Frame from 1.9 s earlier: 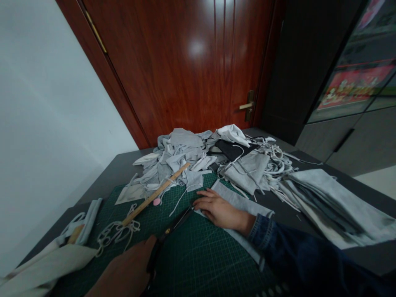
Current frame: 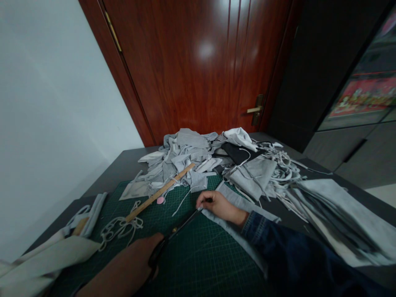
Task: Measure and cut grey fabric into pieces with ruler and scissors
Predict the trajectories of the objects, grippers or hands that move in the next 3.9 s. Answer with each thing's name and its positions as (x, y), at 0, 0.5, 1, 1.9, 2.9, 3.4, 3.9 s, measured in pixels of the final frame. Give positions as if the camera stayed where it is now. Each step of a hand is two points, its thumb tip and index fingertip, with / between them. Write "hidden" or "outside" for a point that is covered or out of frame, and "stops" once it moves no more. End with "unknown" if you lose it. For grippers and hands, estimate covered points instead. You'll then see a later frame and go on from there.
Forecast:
black scissors: (174, 231) (174, 229) (174, 228) (172, 229) (173, 227) (172, 225) (175, 223)
left hand: (151, 269)/(167, 246) (152, 266)/(167, 240) (152, 264)/(167, 244) (152, 260)/(164, 244) (163, 248)/(161, 233) (161, 246)/(159, 231) (164, 249)/(164, 233)
right hand: (198, 207)/(198, 208) (198, 205)/(196, 208) (197, 206)/(194, 209) (207, 217)/(201, 210) (200, 233)/(197, 207) unknown

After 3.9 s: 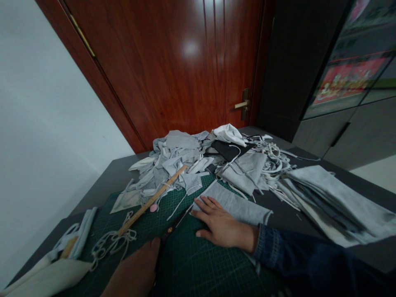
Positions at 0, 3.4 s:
left hand: (160, 260)/(159, 243) (171, 252)/(168, 236)

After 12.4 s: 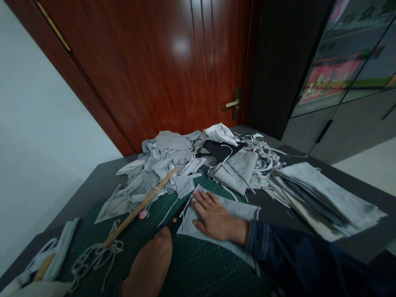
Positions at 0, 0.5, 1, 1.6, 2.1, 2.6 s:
black scissors: hidden (173, 220) (173, 222) (178, 213) stops

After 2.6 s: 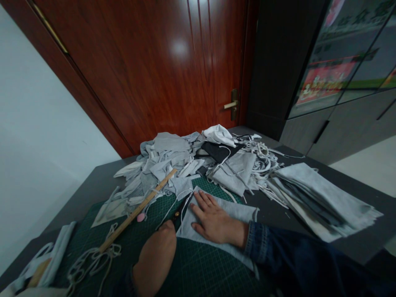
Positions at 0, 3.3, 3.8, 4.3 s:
right hand: (192, 228)/(189, 206) (202, 215)/(191, 210) stops

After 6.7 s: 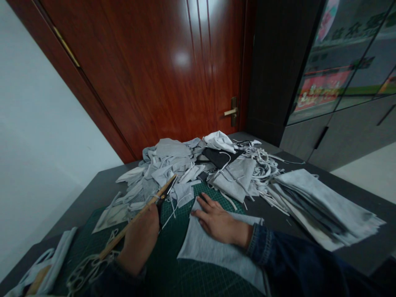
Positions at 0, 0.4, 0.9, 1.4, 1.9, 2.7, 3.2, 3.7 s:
grey fabric piece: (222, 247) (222, 247) (222, 247) (222, 247) (220, 243) (219, 240) (206, 239) (192, 228)
left hand: (151, 216)/(156, 210) (152, 215)/(154, 209) (158, 215)/(160, 210) (190, 218)/(187, 219) (189, 211)/(191, 214) (196, 216)/(198, 211) (178, 198)/(183, 197) (164, 192)/(167, 191)
right hand: (201, 223)/(192, 214) (202, 223)/(194, 205) (203, 222)/(195, 201) (204, 222)/(195, 201) (207, 213)/(201, 193) (208, 207)/(203, 192) (203, 217)/(203, 207) (207, 221)/(209, 214)

